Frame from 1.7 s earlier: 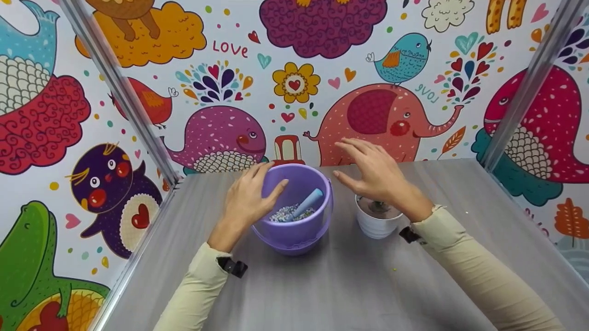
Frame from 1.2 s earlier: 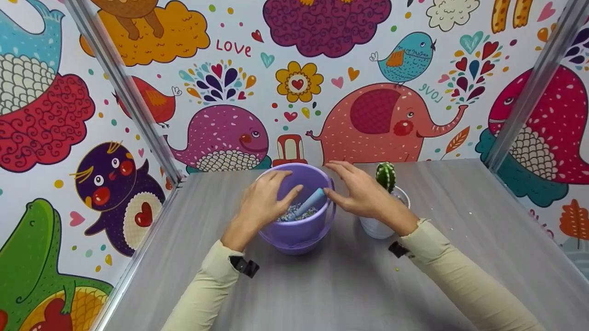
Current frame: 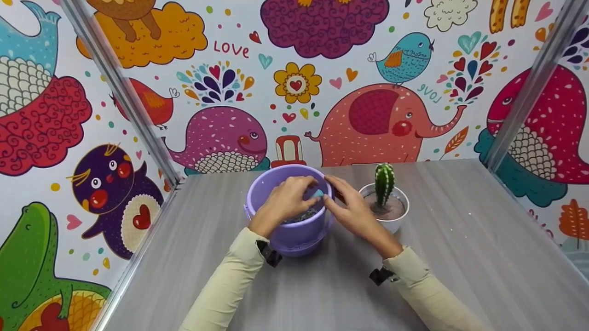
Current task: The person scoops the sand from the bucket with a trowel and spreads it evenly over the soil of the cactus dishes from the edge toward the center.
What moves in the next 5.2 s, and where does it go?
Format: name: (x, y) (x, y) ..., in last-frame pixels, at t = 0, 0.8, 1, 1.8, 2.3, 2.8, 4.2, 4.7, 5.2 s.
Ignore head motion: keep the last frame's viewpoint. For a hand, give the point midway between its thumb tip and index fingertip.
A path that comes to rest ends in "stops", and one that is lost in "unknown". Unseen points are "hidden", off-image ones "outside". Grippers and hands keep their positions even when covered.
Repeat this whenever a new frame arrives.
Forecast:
light blue trowel: (313, 199) (314, 197) (308, 192) (279, 197) (274, 206) (279, 210) (279, 213) (283, 211) (288, 207)
left hand: (319, 197) (317, 197) (312, 192) (273, 182) (265, 200) (269, 201) (271, 213) (276, 213) (282, 212)

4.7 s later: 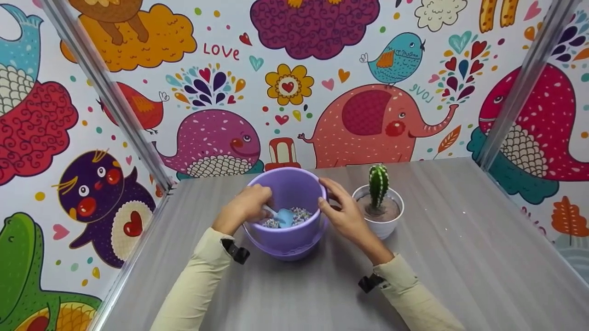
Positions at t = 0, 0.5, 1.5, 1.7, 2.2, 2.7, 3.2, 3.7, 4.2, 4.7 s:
light blue trowel: (277, 215) (282, 211) (284, 206) (283, 205) (282, 200) (285, 198) (291, 194) (307, 192) (318, 193) (326, 193)
left hand: (271, 217) (277, 216) (275, 212) (273, 211) (271, 208) (273, 206) (279, 201) (295, 200) (306, 200) (316, 199)
right hand: (318, 193) (318, 193) (318, 192) (319, 193) (319, 194) (323, 199) (342, 215) (375, 217) (385, 205) (384, 209)

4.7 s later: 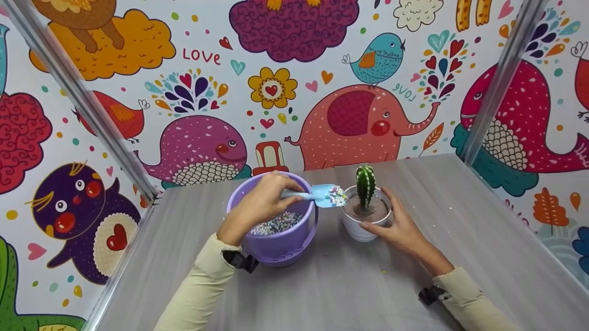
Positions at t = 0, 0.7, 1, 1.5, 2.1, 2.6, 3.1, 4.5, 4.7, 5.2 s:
light blue trowel: (314, 196) (320, 193) (324, 192) (328, 194) (330, 196) (331, 196) (334, 196) (327, 193) (319, 191) (300, 190)
left hand: (304, 202) (311, 198) (314, 199) (318, 199) (322, 198) (322, 198) (327, 200) (313, 197) (306, 197) (284, 197)
right hand: (373, 209) (376, 208) (380, 206) (380, 206) (380, 207) (378, 207) (378, 207) (382, 196) (382, 194) (361, 203)

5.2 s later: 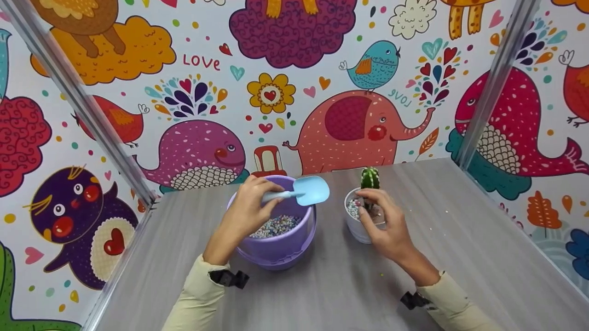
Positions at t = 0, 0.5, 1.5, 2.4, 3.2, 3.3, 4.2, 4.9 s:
light blue trowel: (298, 193) (273, 197) (266, 208) (259, 228) (263, 228) (264, 228) (273, 222) (275, 217)
left hand: (283, 200) (259, 206) (252, 214) (249, 222) (252, 230) (254, 229) (265, 225) (265, 221)
right hand: (358, 206) (328, 206) (304, 203) stops

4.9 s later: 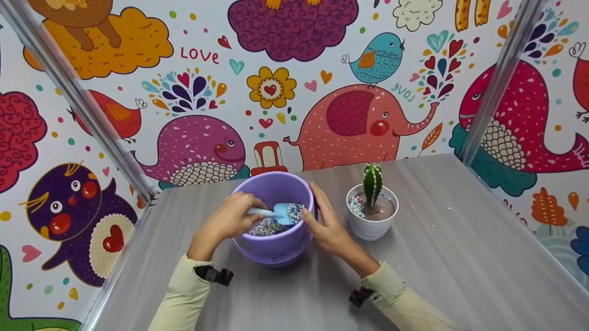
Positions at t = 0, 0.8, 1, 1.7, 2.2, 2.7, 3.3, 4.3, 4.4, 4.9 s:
light blue trowel: (275, 214) (272, 210) (271, 209) (272, 206) (270, 202) (271, 200) (282, 198) (319, 203) (321, 203) (331, 204)
left hand: (265, 218) (260, 217) (258, 216) (260, 214) (259, 211) (259, 208) (271, 207) (309, 210) (311, 210) (322, 210)

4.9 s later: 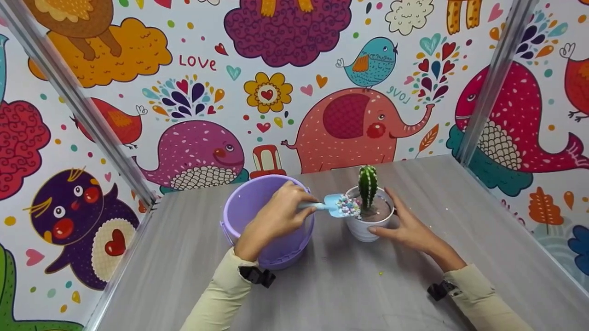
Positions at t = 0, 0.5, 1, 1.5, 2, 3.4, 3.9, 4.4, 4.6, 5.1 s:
light blue trowel: (327, 206) (331, 210) (331, 212) (330, 213) (331, 215) (336, 216) (334, 213) (334, 210) (332, 207) (334, 200)
left hand: (318, 211) (323, 214) (322, 216) (322, 217) (323, 218) (327, 221) (324, 217) (323, 213) (322, 210) (324, 204)

